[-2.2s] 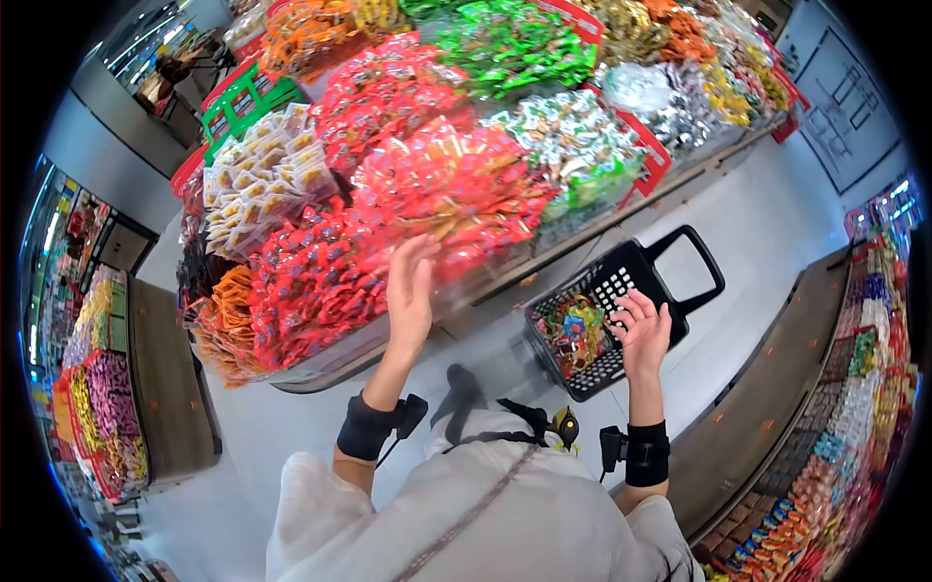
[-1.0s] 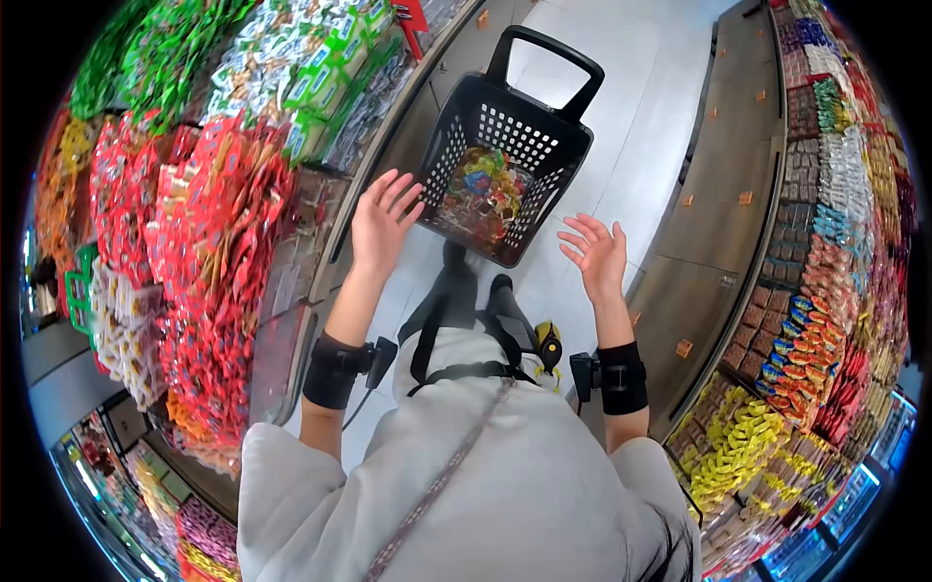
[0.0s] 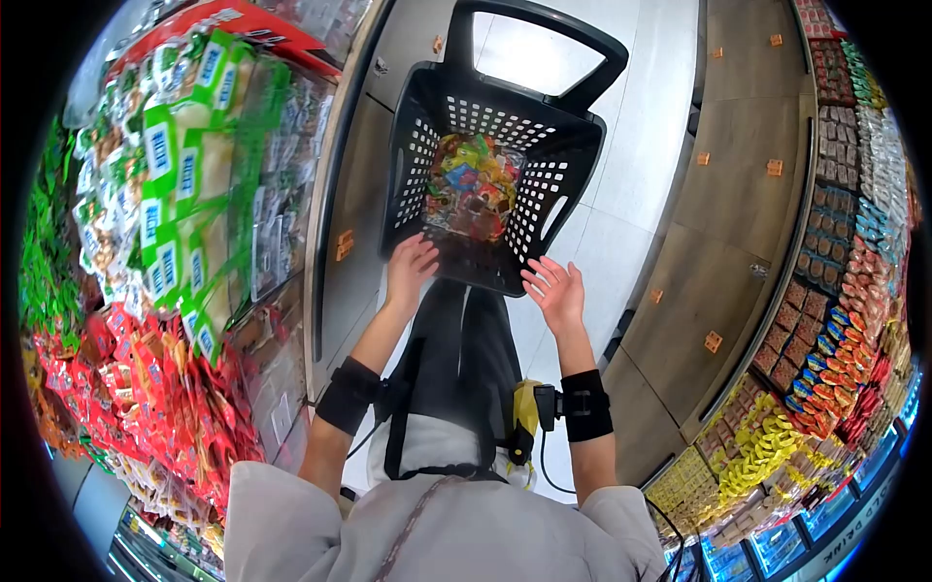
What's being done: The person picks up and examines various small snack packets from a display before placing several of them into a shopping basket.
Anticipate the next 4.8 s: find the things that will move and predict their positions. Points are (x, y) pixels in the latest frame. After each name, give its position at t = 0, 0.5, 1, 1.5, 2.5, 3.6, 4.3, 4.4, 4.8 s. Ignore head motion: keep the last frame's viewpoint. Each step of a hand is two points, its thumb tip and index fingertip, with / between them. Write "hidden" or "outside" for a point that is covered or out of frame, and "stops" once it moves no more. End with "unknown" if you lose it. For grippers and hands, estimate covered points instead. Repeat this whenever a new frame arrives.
green-edged clear snack packet: hidden hidden hidden hidden (484, 147) (507, 167) (456, 480) (439, 501) (316, 560)
left hand: (412, 245)/(420, 237) (437, 247)/(441, 241) (443, 239)/(445, 233) (463, 229)/(459, 222) (477, 148)/(485, 141) (494, 183)/(493, 181) (417, 499)/(440, 524) (421, 517)/(429, 542) (313, 559)/(256, 541)
right hand: (572, 263)/(541, 259) (534, 252)/(516, 253) (525, 251)/(510, 252) (526, 251)/(512, 251) (495, 215)/(486, 215) (546, 207)/(527, 203) (510, 452)/(462, 415) (487, 479)/(442, 437) (300, 570)/(261, 536)

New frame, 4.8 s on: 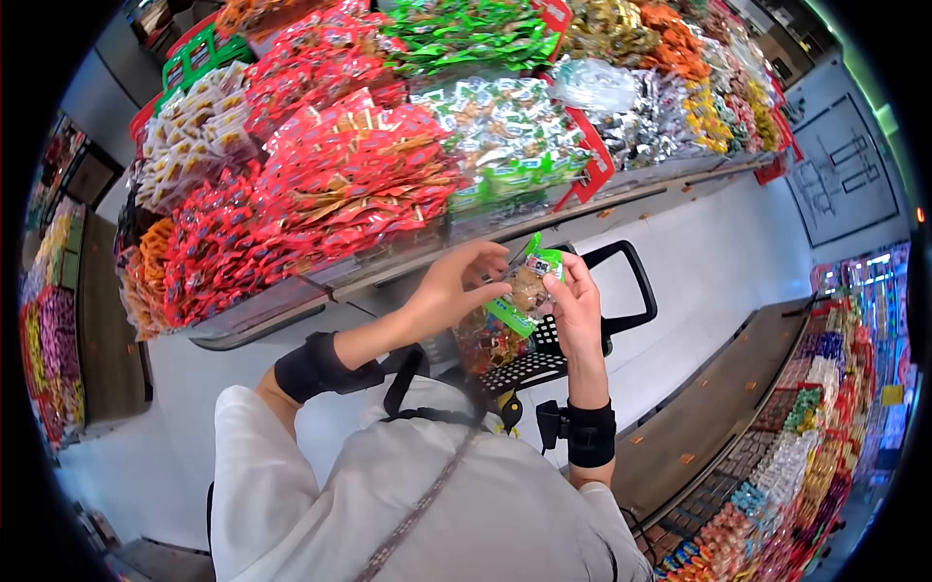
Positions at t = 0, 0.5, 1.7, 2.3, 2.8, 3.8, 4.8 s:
green-edged clear snack packet: (526, 287) (411, 253) (295, 170) (256, 188) (277, 202) (281, 226) (285, 236)
left hand: (501, 290)/(505, 253) (396, 249)/(401, 225) (277, 206)/(280, 181) (238, 186)/(257, 175) (254, 212)/(274, 201) (256, 196)/(267, 201) (263, 194)/(278, 204)
right hand: (546, 275)/(548, 255) (439, 218)/(432, 209) (315, 168)/(328, 169) (281, 173)/(285, 164) (294, 163)/(293, 167) (298, 185)/(297, 189) (299, 193)/(299, 198)

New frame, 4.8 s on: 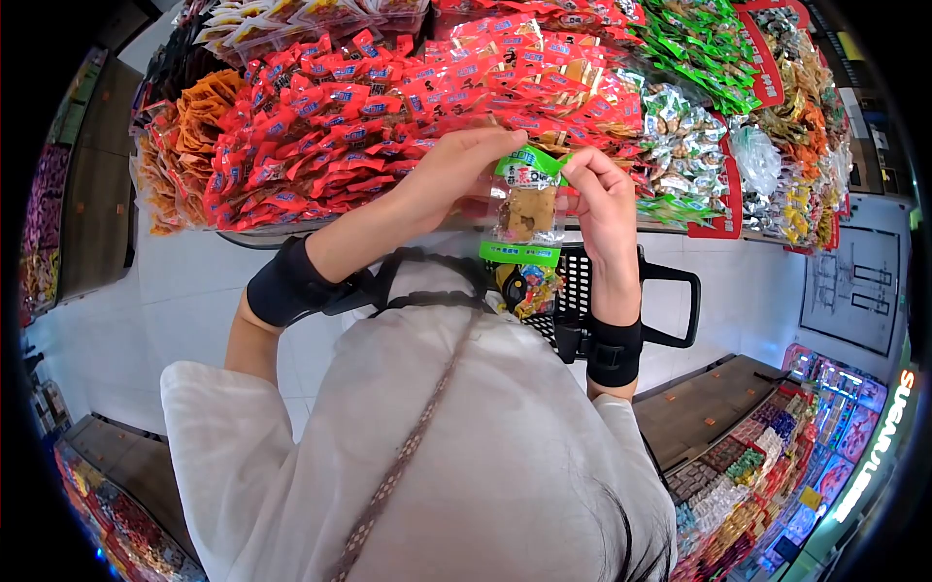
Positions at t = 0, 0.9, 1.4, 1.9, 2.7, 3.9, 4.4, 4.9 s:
green-edged clear snack packet: (527, 207) (589, 223) (732, 182) (772, 105) (712, 32) (709, 19) (705, 21) (695, 12)
left hand: (521, 133)/(526, 154) (588, 190)/(575, 198) (747, 168)/(729, 163) (712, 23)/(712, 10) outside outside (683, 12)/(684, 11) (671, 29)/(683, 16)
right hand: (568, 162)/(564, 167) (609, 206)/(602, 182) (732, 191)/(732, 183) (797, 123)/(798, 122) (730, 39)/(733, 40) (728, 32)/(730, 29) (721, 39)/(722, 39) (716, 28)/(713, 25)

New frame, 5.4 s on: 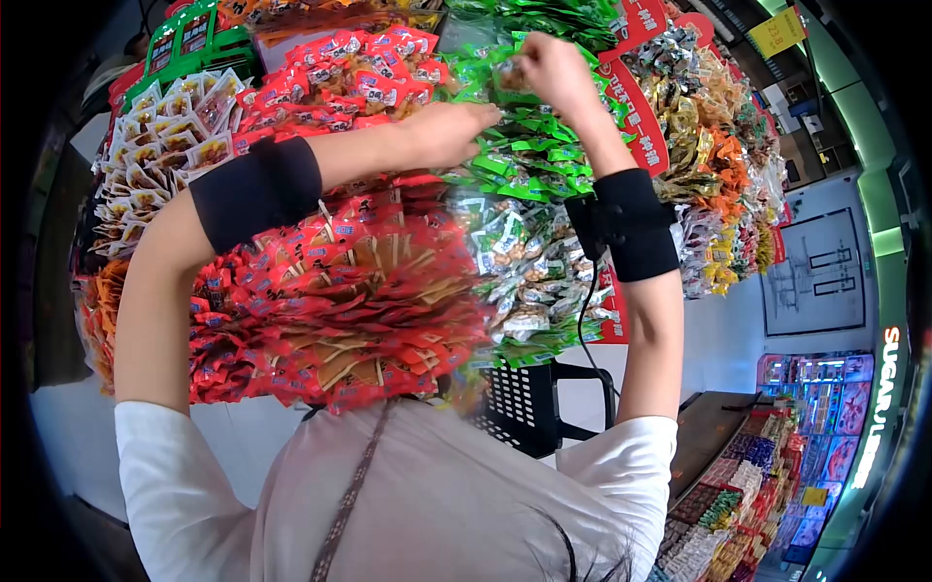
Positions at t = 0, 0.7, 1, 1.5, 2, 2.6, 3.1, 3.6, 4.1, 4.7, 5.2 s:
green-edged clear snack packet: (498, 73) (500, 178) (492, 188) (484, 198) (490, 197) (474, 205) (483, 215) (504, 204) (583, 101) (536, 100) (516, 99)
left hand: (472, 142)/(495, 113) (482, 192)/(488, 176) (466, 208)/(467, 195) (464, 219)/(463, 208) (467, 219)/(467, 207) (445, 206)/(455, 201) (455, 227)/(459, 216) (468, 210)/(470, 197) (496, 142)/(499, 108) (496, 144)/(513, 116) (484, 113)/(493, 104)
right hand: (519, 59)/(526, 56) (553, 142)/(550, 144) (545, 159)/(541, 161) (536, 160)/(524, 164) (539, 165)/(530, 171) (506, 216)/(506, 205) (519, 211)/(523, 188) (535, 197)/(528, 193) (599, 111)/(609, 89) (561, 102)/(559, 83) (542, 103)/(535, 91)

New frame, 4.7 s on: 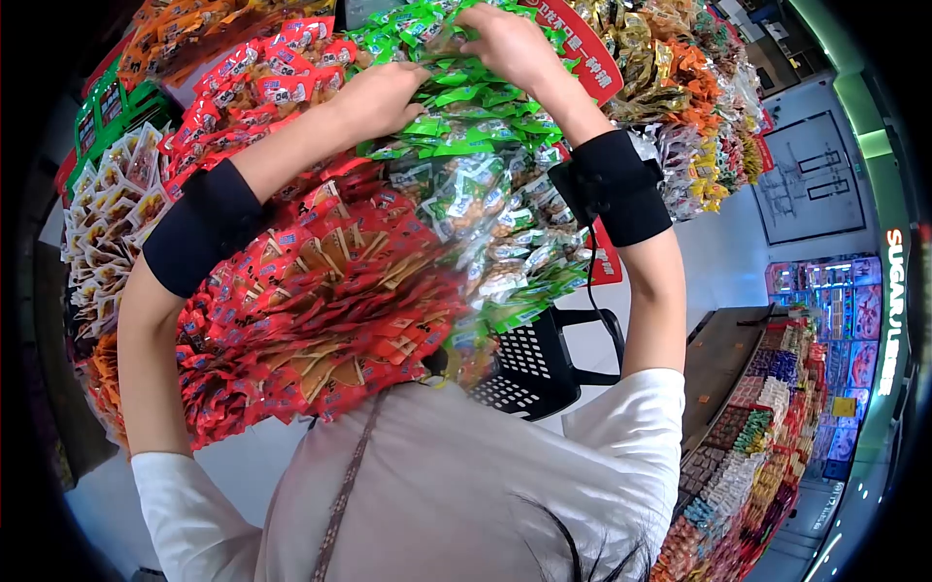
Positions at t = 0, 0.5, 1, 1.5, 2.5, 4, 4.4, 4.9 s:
green-edged clear snack packet: (444, 48) (425, 53) (411, 38) (429, 43) hidden hidden hidden hidden
left hand: (415, 106)/(427, 71) (395, 78)/(403, 65) (376, 52)/(375, 44) (411, 58)/(416, 38) (419, 58)/(417, 48) (233, 333)/(207, 278) (197, 375)/(165, 334) (195, 386)/(169, 347)
right hand: (474, 41)/(465, 23) (456, 49)/(444, 39) (433, 40)/(430, 34) (443, 45)/(433, 38) (542, 189)/(540, 179) (480, 282)/(441, 262) (427, 331)/(396, 298) (405, 379)/(383, 327)

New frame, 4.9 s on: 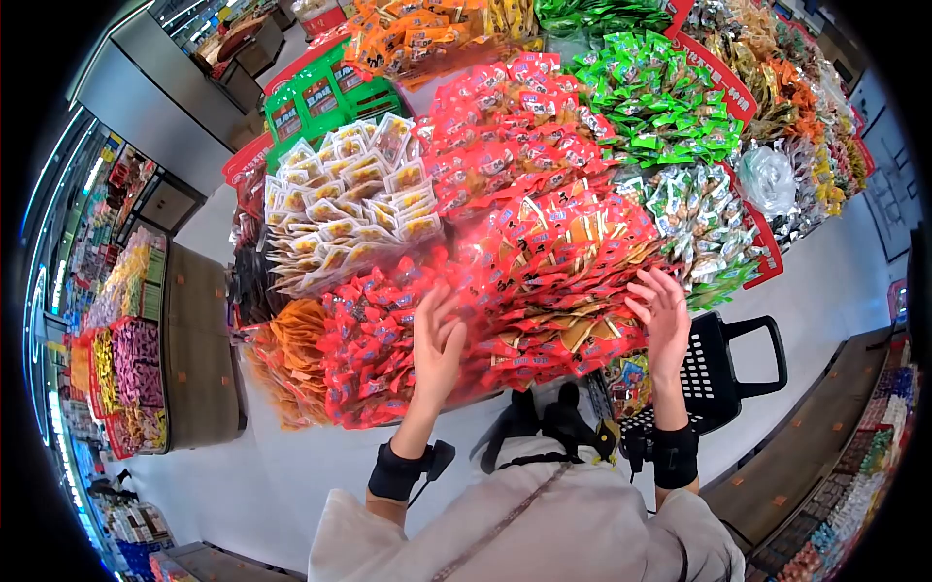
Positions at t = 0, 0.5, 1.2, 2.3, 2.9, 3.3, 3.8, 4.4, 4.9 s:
left hand: (463, 325)/(437, 287) (510, 321)/(489, 280) (683, 393)/(682, 357) (697, 388)/(695, 372) (668, 378)/(668, 371) (657, 383)/(657, 377) (653, 382)/(654, 377) (663, 373)/(667, 365) (666, 373)/(667, 366)
right hand: (684, 297)/(657, 270) (720, 347)/(698, 315) (763, 442)/(751, 422) (740, 471)/(730, 461) (697, 435)/(686, 429) (679, 430)/(670, 425) (672, 432)/(664, 428) (662, 415)/(657, 411) (662, 409)/(656, 406)

